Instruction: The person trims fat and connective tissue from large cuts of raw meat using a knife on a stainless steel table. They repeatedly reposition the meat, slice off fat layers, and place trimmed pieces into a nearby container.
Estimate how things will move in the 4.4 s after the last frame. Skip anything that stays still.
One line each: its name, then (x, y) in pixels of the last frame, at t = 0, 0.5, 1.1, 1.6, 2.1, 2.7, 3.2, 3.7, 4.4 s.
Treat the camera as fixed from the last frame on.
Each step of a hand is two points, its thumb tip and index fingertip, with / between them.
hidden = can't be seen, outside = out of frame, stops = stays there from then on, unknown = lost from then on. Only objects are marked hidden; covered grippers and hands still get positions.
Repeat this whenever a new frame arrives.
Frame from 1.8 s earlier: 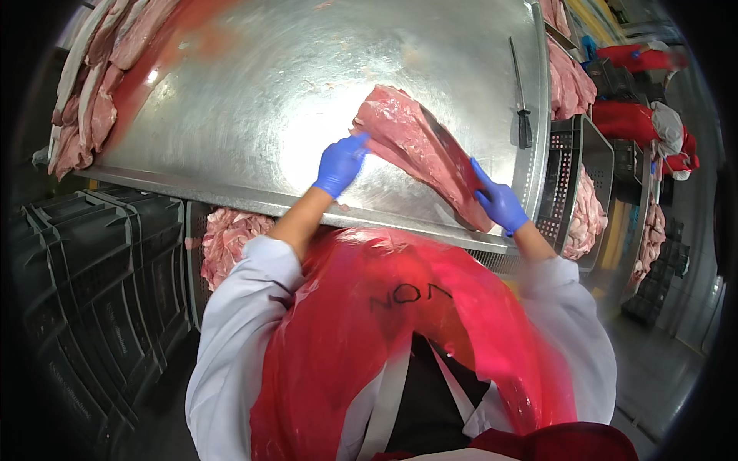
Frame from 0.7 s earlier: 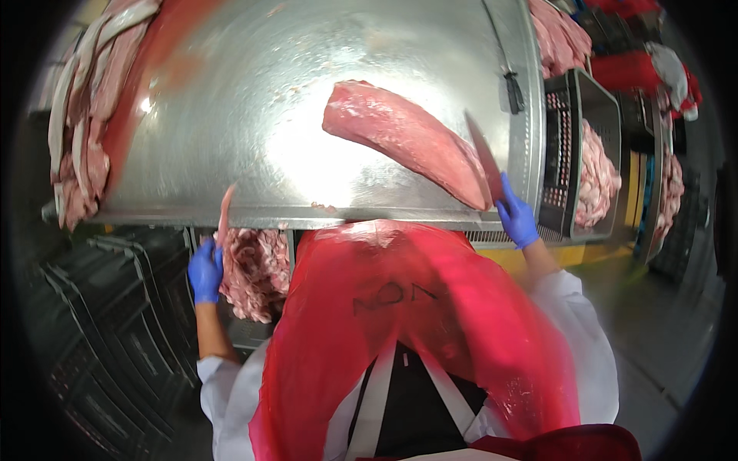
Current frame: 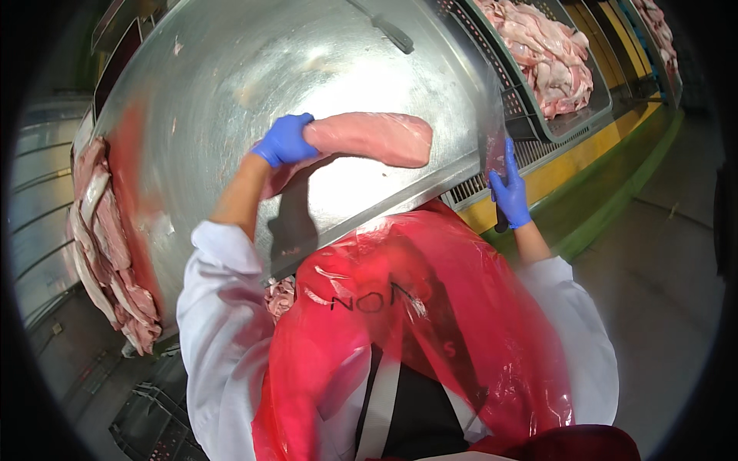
pork loin: (344, 136) (292, 119) (343, 128) (328, 129) (307, 116) (290, 119) (310, 116) stops
black-handled knife: (495, 144) (466, 119) (468, 80) (487, 107) (462, 107) (397, 76) (394, 97) (376, 92) (355, 110)
long strip of pork fat: hidden hidden hidden hidden hidden hidden (371, 63) (366, 62) (345, 71)
left hand: (316, 148)/(314, 130) (289, 178)/(251, 150) (342, 147)/(336, 102) (411, 124)/(410, 117) (398, 90)/(396, 86) (380, 75)/(377, 76) (374, 61)/(369, 61) (371, 46)/(368, 47) (356, 30)/(357, 33)
right hand: (492, 176)/(508, 142) (472, 152)/(484, 114) (469, 110)/(481, 73) (486, 144)/(499, 112) (462, 138)/(476, 105) (407, 101)/(404, 65) (406, 131)/(399, 97) (377, 105)/(372, 73) (363, 130)/(356, 93)

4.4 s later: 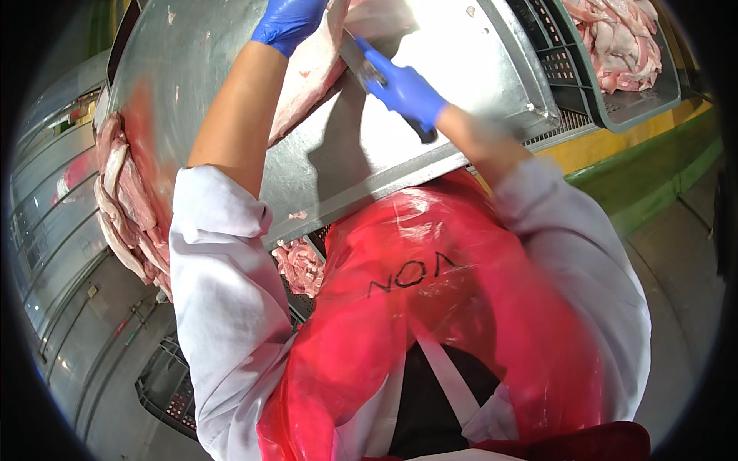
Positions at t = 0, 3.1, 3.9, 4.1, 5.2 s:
black-handled knife: (360, 60) (249, 117) (216, 185) (324, 110) (382, 117)
long strip of pork fat: (334, 18) hidden hidden outside (360, 124)
right hand: (370, 83)/(361, 39) (257, 131)/(250, 111) (233, 200)/(210, 166) (347, 146)/(339, 106) (436, 137)/(411, 116)

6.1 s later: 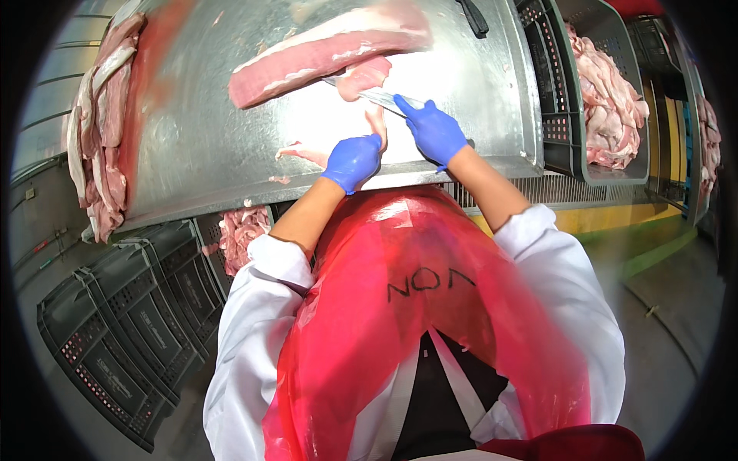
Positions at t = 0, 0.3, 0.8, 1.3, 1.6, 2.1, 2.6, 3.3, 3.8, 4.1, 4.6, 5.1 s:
black-handled knife: (383, 100) (362, 89) (448, 98) (400, 115) (369, 93) (416, 92) (419, 97) (330, 93) (215, 121) (269, 102) (289, 112) (291, 98)
long strip of pork fat: (376, 129) (383, 141) (296, 137) (294, 154) (277, 151) (356, 124) (293, 118) (165, 112) (211, 124) (202, 123) (152, 161) (156, 188)
small lean meat piece: (364, 76) (360, 75) (361, 82) (361, 82) (346, 70) (352, 68) stops
left hand: (373, 153)/(370, 149) (376, 165)/(373, 159) (274, 156)/(274, 152) (297, 174)/(294, 170) (245, 192)/(239, 188) (317, 120)/(314, 106) (233, 89)/(222, 84) (186, 143)/(186, 137) (229, 153)/(218, 152) (210, 148)/(219, 149) (144, 163)/(139, 171) (115, 215)/(111, 215)
right hand: (414, 123)/(398, 99) (387, 110)/(373, 89) (468, 115)/(458, 92) (438, 143)/(425, 117) (408, 119)/(397, 96) (468, 123)/(453, 99) (457, 131)/(448, 106) (394, 116)/(377, 91) (268, 118)/(258, 102) (317, 107)/(307, 85) (213, 147)/(187, 116) (190, 168)/(186, 175)

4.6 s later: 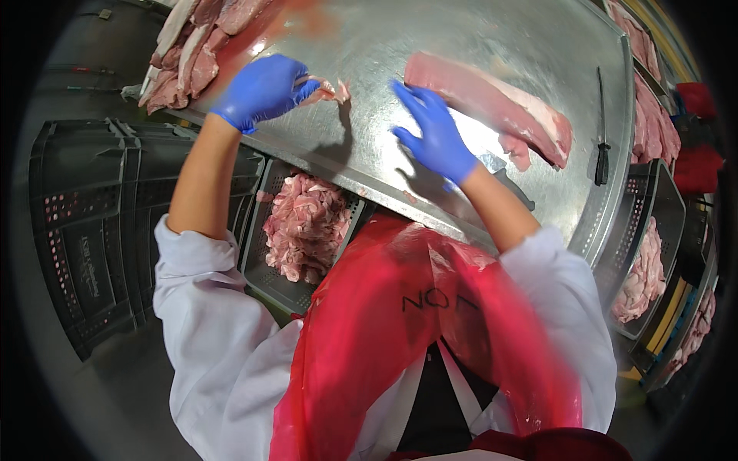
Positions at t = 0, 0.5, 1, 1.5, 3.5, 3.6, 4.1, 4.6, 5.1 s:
black-handled knife: (490, 165) (471, 141) (457, 126) (475, 147) (380, 78) (380, 78) (407, 149) (394, 66) (509, 135)
long strip of pork fat: (323, 90) (307, 118) (356, 91) (358, 99) (397, 127) (396, 126) (393, 121) (390, 148) (395, 141)
small meat scrap: hidden hidden hidden hidden (382, 74) (382, 75) (414, 151) (397, 61) (525, 154)
left hand: (316, 84)/(296, 84) (244, 106)/(236, 102) (331, 137)/(335, 133) (345, 155)/(344, 154) (377, 188)/(378, 188) (375, 187)/(375, 187) (378, 190)/(377, 189) (358, 216)/(355, 215) (394, 125)/(398, 135)
right hand: (393, 130)/(395, 84) (349, 127)/(334, 127) (458, 134)/(448, 106) (500, 195)/(493, 159) (404, 94)/(396, 81) (405, 95)/(397, 83) (439, 177)/(431, 156) (422, 81)/(409, 66) (528, 202)/(535, 179)

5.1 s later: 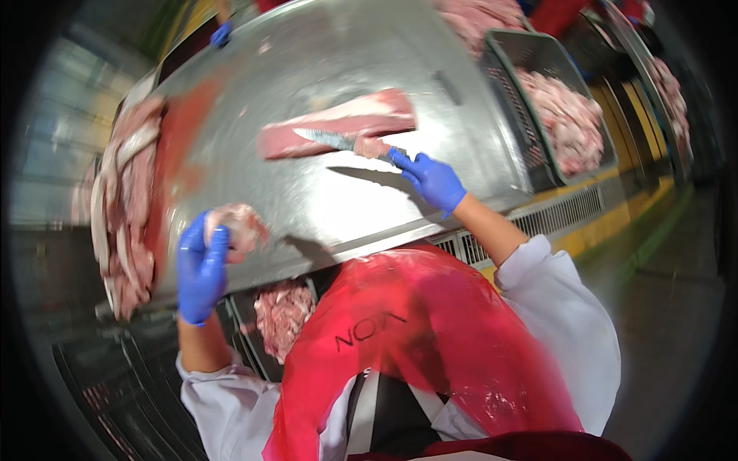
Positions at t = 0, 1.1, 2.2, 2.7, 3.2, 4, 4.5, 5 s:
pork loin: (340, 123) (340, 123) (340, 123) (340, 123) (340, 123) (345, 130) (353, 153) (358, 157)
black-handled knife: (355, 145) (481, 168) (290, 268) (421, 153) (436, 155) (419, 124) (419, 137) (411, 141)
small meat scrap: (371, 148) (487, 174) hidden hidden hidden hidden hidden hidden
left hand: (225, 221)/(238, 223) (348, 184)/(344, 180) (283, 331)/(264, 330) (257, 324)/(255, 321) (261, 340)/(260, 339) (332, 138)/(322, 113) (352, 163)/(333, 141) (359, 163)/(337, 144)
right hand: (407, 176)/(395, 155) (505, 205)/(504, 183) (316, 255)/(307, 242) (445, 187)/(448, 180) (449, 186)/(456, 178) (430, 145)/(431, 116) (426, 164)/(430, 137) (417, 170)/(419, 142)

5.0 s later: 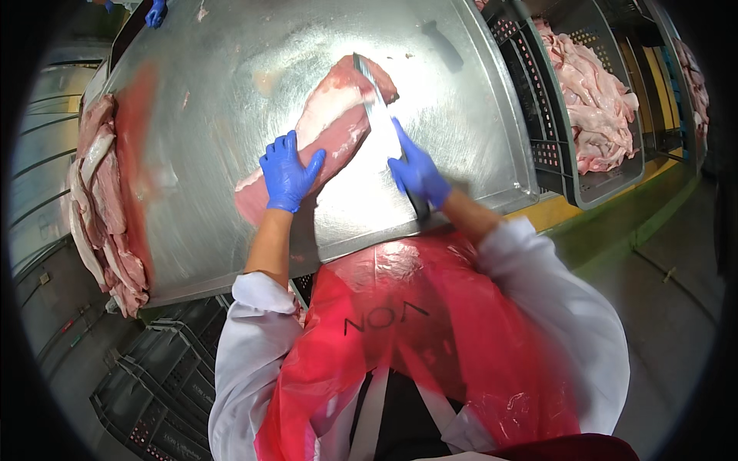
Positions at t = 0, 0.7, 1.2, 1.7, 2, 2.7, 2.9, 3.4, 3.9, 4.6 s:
black-handled knife: (384, 124) (424, 82) (381, 93) (399, 137) (370, 109) (349, 127) (342, 124) (340, 150) (328, 157) (315, 181)
narrow strip of pork fat: hidden hidden hidden (347, 72) (347, 76) (326, 85) (324, 83) (302, 85) (289, 90) (244, 117)
left hand: (320, 153)/(291, 131) (371, 82)/(355, 85) (354, 79)/(345, 82) (350, 70)/(345, 77) (351, 58)/(345, 64) (333, 41)/(331, 50) (333, 37)/(332, 46) (288, 29)/(290, 36) (271, 33)/(273, 35) (199, 57)/(211, 62)
right hand: (392, 165)/(396, 123) (422, 109)/(428, 91) (395, 121)/(393, 85) (402, 164)/(399, 121) (379, 145)/(377, 100) (359, 150)/(356, 105) (349, 138)/(347, 97) (349, 174)/(345, 131) (337, 177)/(335, 141) (330, 201)/(321, 162)

